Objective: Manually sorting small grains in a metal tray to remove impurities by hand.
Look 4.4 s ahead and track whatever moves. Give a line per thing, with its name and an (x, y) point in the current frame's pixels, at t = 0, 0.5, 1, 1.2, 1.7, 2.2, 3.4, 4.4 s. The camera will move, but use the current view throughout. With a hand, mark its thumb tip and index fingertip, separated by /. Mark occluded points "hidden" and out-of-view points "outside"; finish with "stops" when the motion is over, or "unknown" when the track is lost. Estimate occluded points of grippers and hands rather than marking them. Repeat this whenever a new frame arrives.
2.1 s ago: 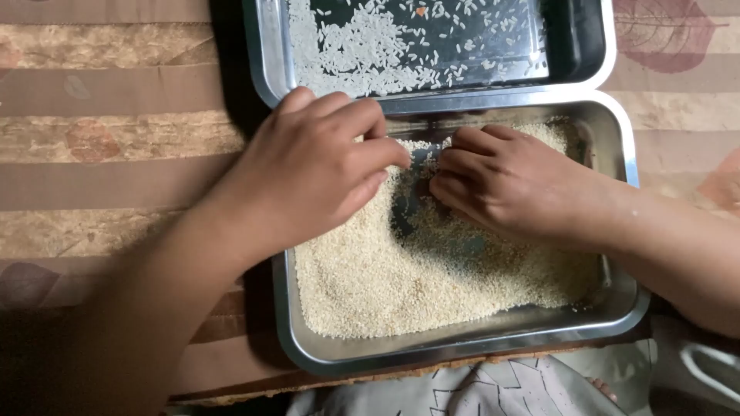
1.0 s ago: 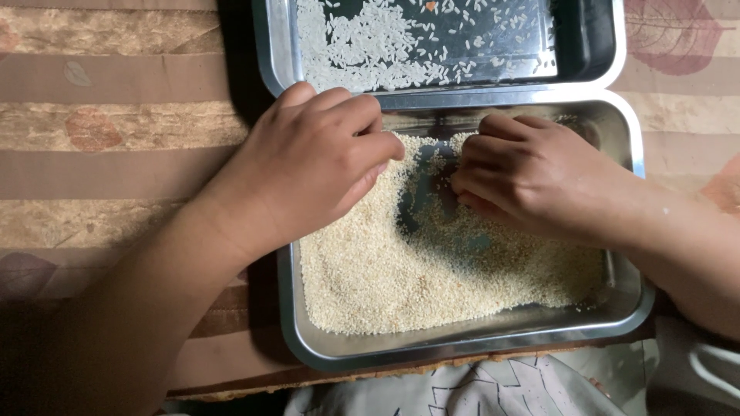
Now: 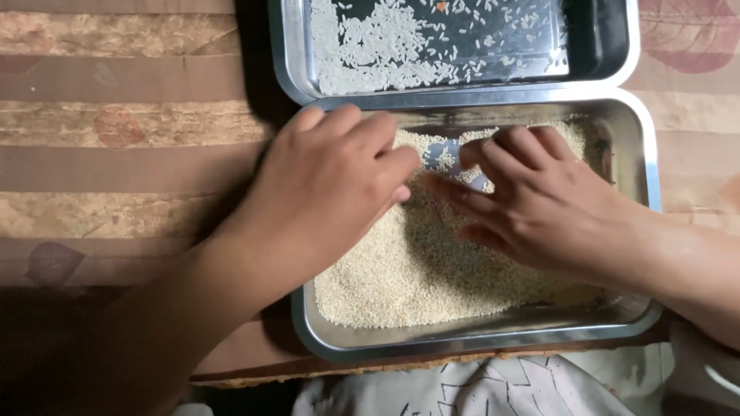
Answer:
left hand: (400, 191)/(385, 174) (377, 203)/(386, 194) (410, 207)/(402, 181) (408, 177)/(397, 172) (412, 187)/(397, 172) (394, 168)/(391, 188) (397, 178)/(388, 188) (380, 172)/(382, 181)
right hand: (466, 237)/(432, 175) (483, 290)/(434, 229) (484, 292)/(432, 224) (478, 280)/(435, 218) (482, 257)/(442, 195) (492, 211)/(439, 199) (469, 212)/(420, 195) (434, 196)/(442, 185)

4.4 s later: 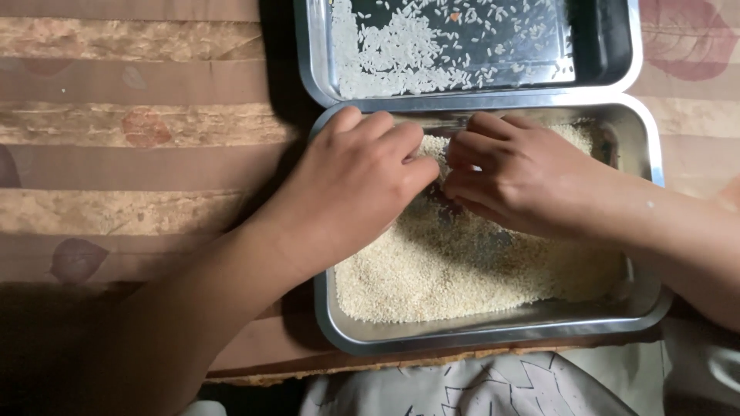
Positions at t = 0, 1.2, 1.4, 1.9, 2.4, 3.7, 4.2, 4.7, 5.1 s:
left hand: (402, 173)/(404, 180) (415, 176)/(416, 170) (425, 202)/(420, 180) (419, 178)/(417, 171) (416, 157)/(423, 152) (415, 163)/(419, 152) stops
right hand: (451, 196)/(460, 186) (521, 235)/(457, 207) (510, 229)/(439, 208) (508, 213)/(435, 184) (515, 215)/(446, 208) (477, 199)/(419, 185) (470, 183)/(433, 183) (471, 178)/(429, 174) (466, 188)/(435, 190)

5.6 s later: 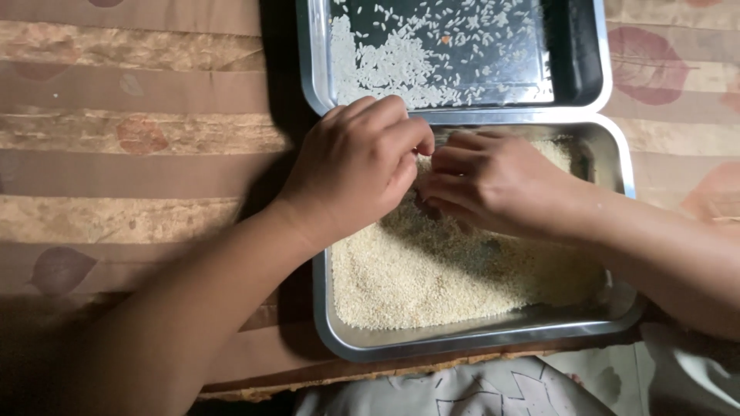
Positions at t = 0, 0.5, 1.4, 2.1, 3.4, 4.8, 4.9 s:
left hand: (409, 151)/(421, 150) (398, 145)/(422, 127) (404, 146)/(425, 139) (406, 147)/(424, 144) (405, 149)/(420, 147) (409, 151)/(418, 148) (407, 162)/(416, 152)
right hand: (424, 203)/(427, 196) (499, 99)/(497, 93) (439, 220)/(421, 208) (458, 205)/(445, 208) (452, 214)/(440, 200) (560, 72)/(534, 70) (517, 146)/(508, 135)

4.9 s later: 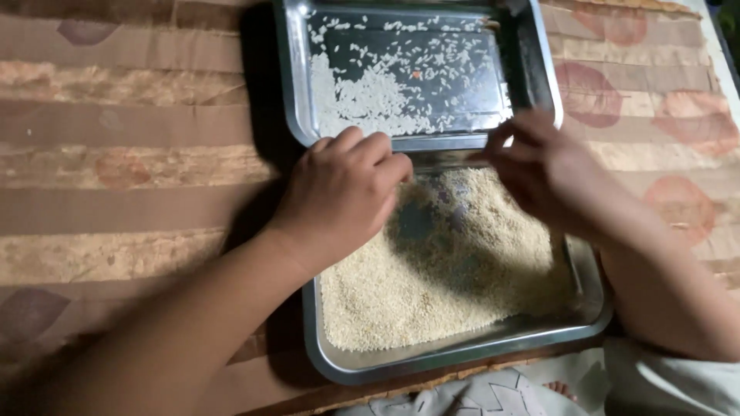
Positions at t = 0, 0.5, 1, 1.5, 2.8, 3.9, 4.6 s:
pile of small cream-colored grains: (434, 266) (434, 266) (445, 268) (443, 268) (455, 267) stops
left hand: (389, 186)/(397, 177) (425, 253)/(427, 194) (391, 207)/(395, 206) (396, 211)/(391, 226) (413, 219)/(407, 205) (414, 227)/(408, 216) (434, 166)/(413, 165)
right hand: (488, 169)/(479, 159) (505, 182)/(463, 166) (484, 218)/(449, 200) (471, 218)/(434, 211) (450, 230)/(430, 219) (458, 220)/(447, 207) (507, 184)/(501, 178)

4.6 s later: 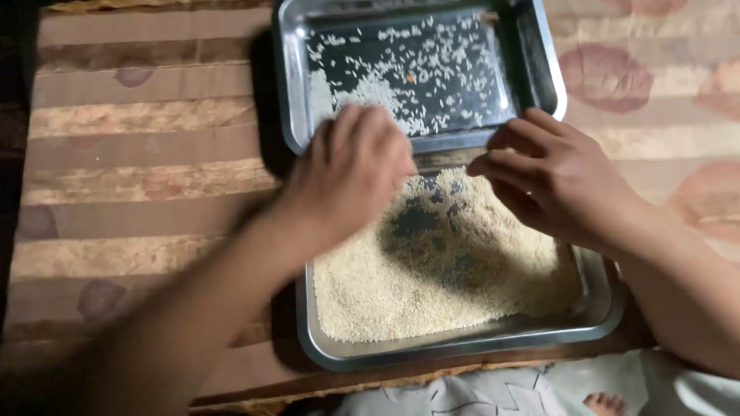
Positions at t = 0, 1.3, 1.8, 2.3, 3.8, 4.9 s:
left hand: (405, 162)/(385, 162) (419, 222)/(391, 198) (414, 229)/(414, 183) (383, 176)/(382, 181) (364, 197)/(371, 193) (402, 183)/(388, 164)
right hand: (482, 175)/(472, 170) (449, 218)/(443, 215) (472, 196)/(431, 177) (463, 180)/(415, 178) (406, 182)/(419, 185) (415, 178)/(427, 189)

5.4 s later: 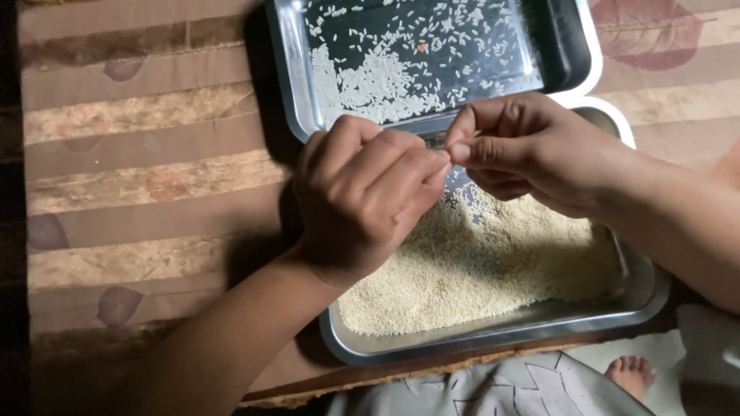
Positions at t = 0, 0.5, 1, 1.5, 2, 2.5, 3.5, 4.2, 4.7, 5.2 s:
pile of small cream-colored grains: (460, 257) (453, 250) (456, 250) (455, 249) (450, 252) (447, 247) (450, 252) stops
left hand: (452, 149)/(432, 161) (421, 98)/(405, 104) (414, 114)/(423, 93) (411, 218)/(419, 199) (424, 174)/(424, 169) (403, 144)/(406, 147) (414, 214)/(405, 178) (427, 211)/(400, 182) (422, 211)/(398, 183) (444, 237)/(419, 196)
right hand: (458, 152)/(455, 164) (493, 185)/(462, 173) (485, 183)/(461, 178) (489, 207)/(477, 206) (448, 284)/(403, 218) (495, 288)/(446, 276) (483, 239)/(442, 218) (501, 204)/(439, 189) (502, 224)/(439, 212) (518, 206)/(459, 214)

